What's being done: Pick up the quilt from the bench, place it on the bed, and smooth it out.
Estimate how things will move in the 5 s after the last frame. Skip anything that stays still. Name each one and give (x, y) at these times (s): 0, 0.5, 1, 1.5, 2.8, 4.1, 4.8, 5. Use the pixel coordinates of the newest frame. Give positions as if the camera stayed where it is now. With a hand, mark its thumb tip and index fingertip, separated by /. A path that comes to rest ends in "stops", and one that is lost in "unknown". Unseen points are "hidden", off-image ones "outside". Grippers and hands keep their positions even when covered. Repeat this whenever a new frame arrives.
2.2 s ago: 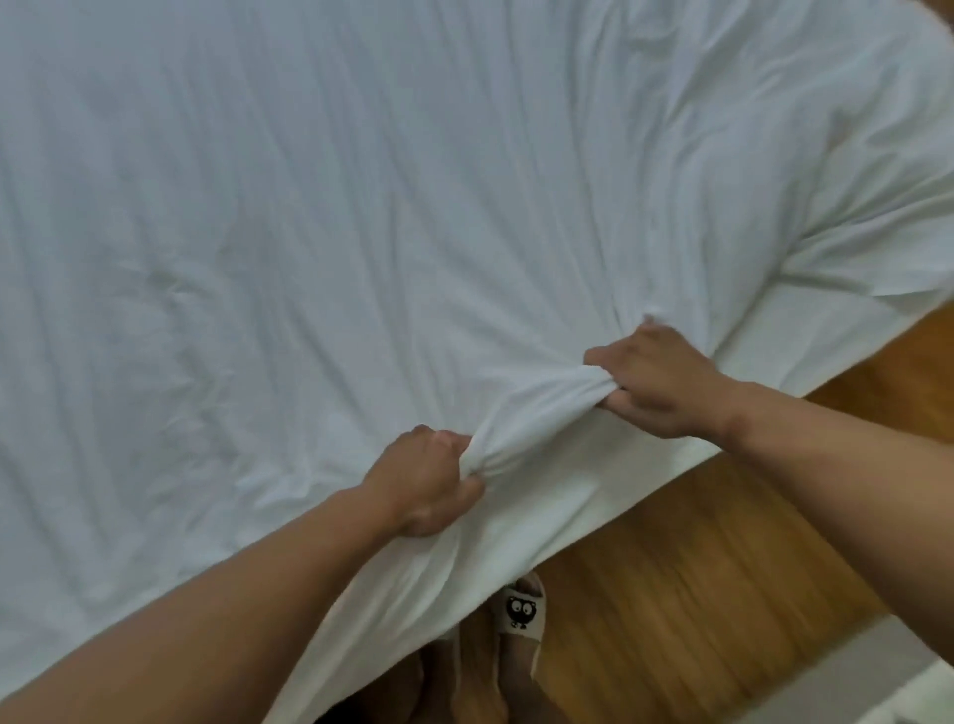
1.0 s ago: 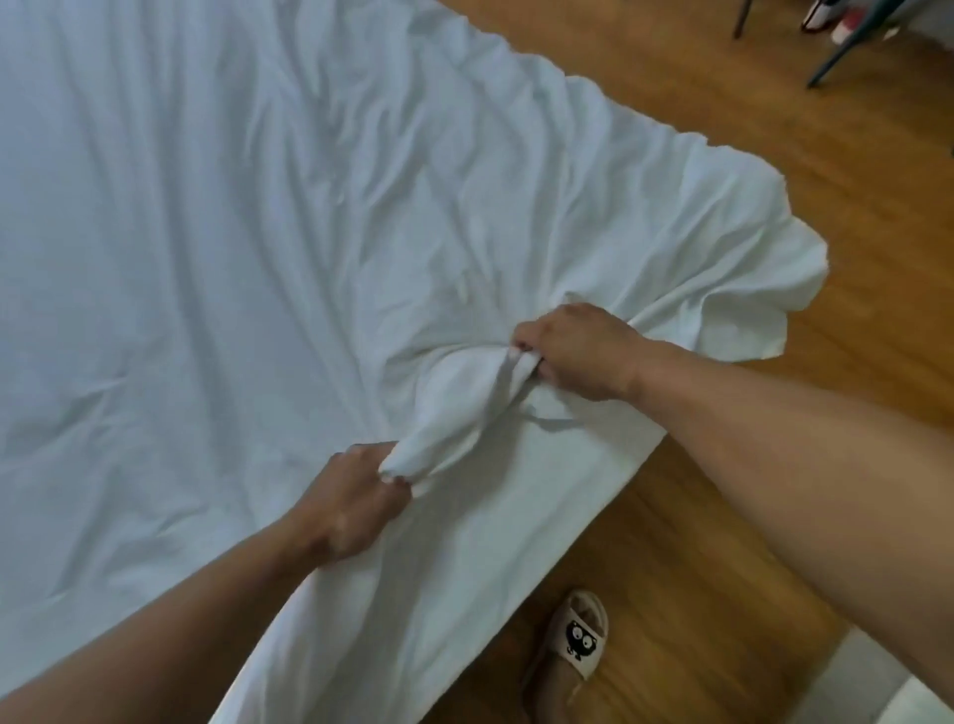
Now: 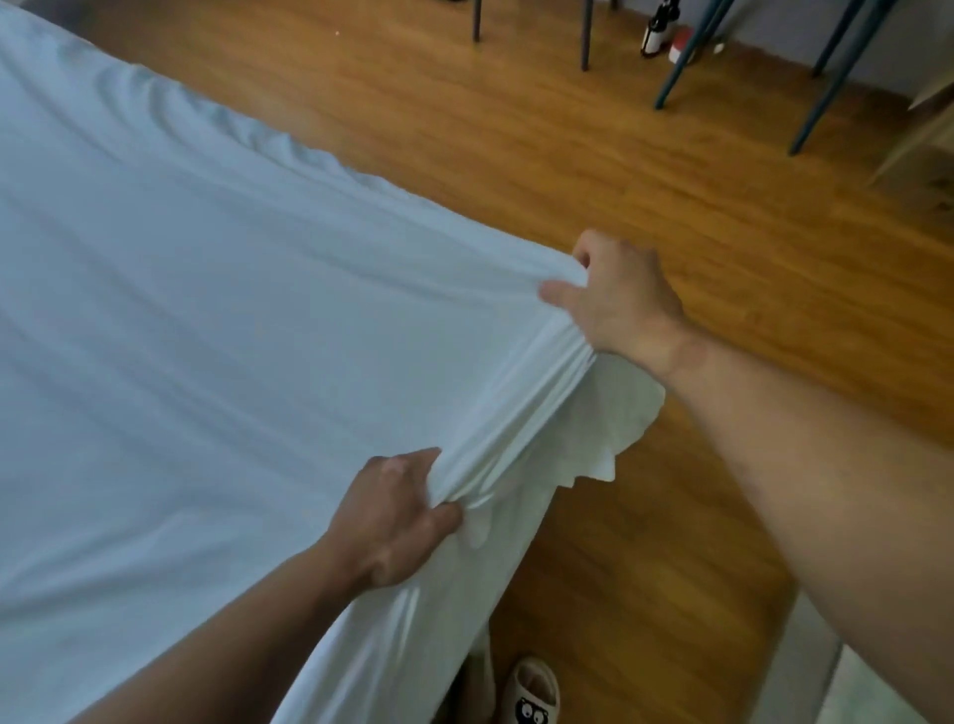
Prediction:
white quilt: (238, 373) (308, 313) (328, 281) (309, 235) (161, 242) outside outside outside
left hand: (450, 513)/(442, 503) (524, 443)/(457, 451) (575, 326)/(539, 281) (575, 339)/(544, 296) (287, 190)/(235, 185) (130, 101)/(109, 125) (7, 20)/outside outside
right hand: (540, 282)/(573, 274) (533, 275)/(563, 286) (597, 316)/(621, 329) (542, 248)/(558, 253) (276, 177)/(295, 209) (183, 111)/(200, 124) (77, 39)/(103, 62) (30, 18)/(81, 75)

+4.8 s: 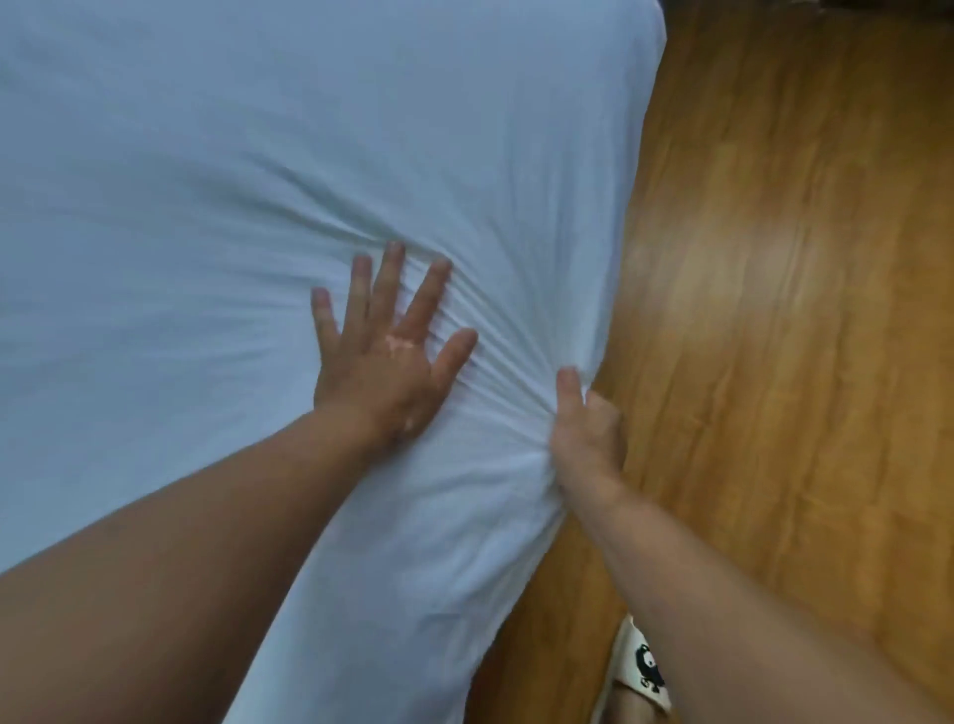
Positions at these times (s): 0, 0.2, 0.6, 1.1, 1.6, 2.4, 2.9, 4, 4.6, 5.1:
white quilt: (283, 239) (325, 159) (367, 114) (194, 50) (82, 457) (82, 457) (82, 457) (82, 457) outside outside
left hand: (468, 330)/(434, 255) (488, 224)/(451, 159) (483, 232)/(448, 176) (499, 216)/(454, 167) outside outside outside outside outside outside
right hand: (565, 360)/(548, 401) (578, 255)/(551, 311) (616, 135)/(602, 190) (667, 76)/(678, 72) outside outside outside outside outside outside

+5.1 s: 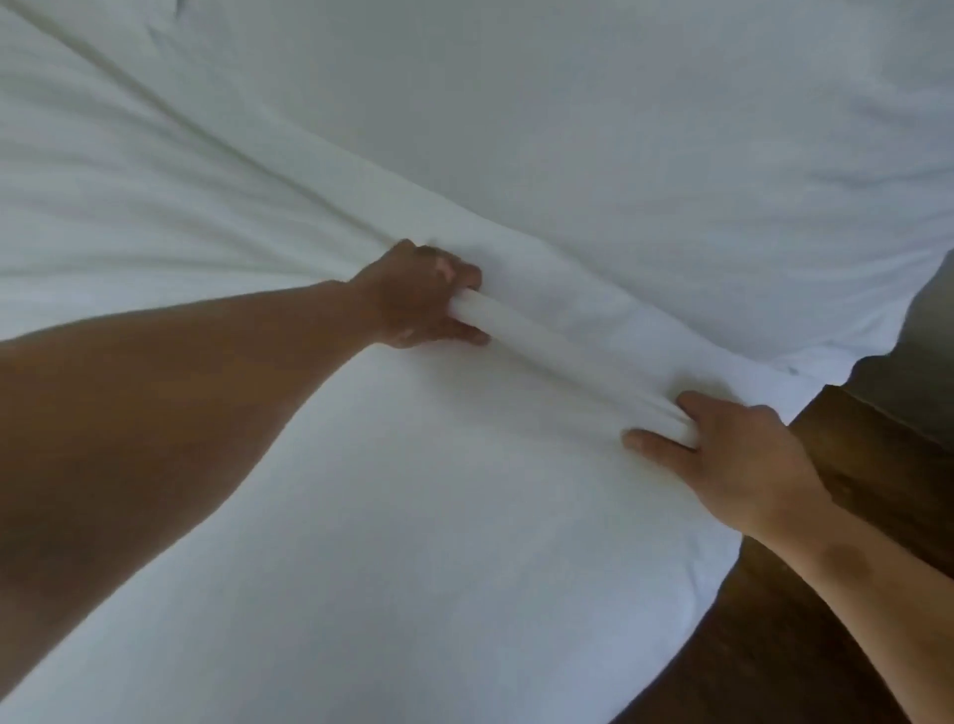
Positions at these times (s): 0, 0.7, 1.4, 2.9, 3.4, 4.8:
white quilt: (343, 493) (58, 254) outside outside (33, 407) outside
left hand: (488, 341)/(462, 302) (253, 173)/(235, 211) (147, 159)/(134, 131) (77, 165)/(46, 158) (237, 317)/(216, 278) outside
right hand: (625, 428)/(679, 443) (312, 207)/(356, 214) (188, 186)/(193, 148) (126, 192)/(118, 164) (175, 248)/(171, 209) outside

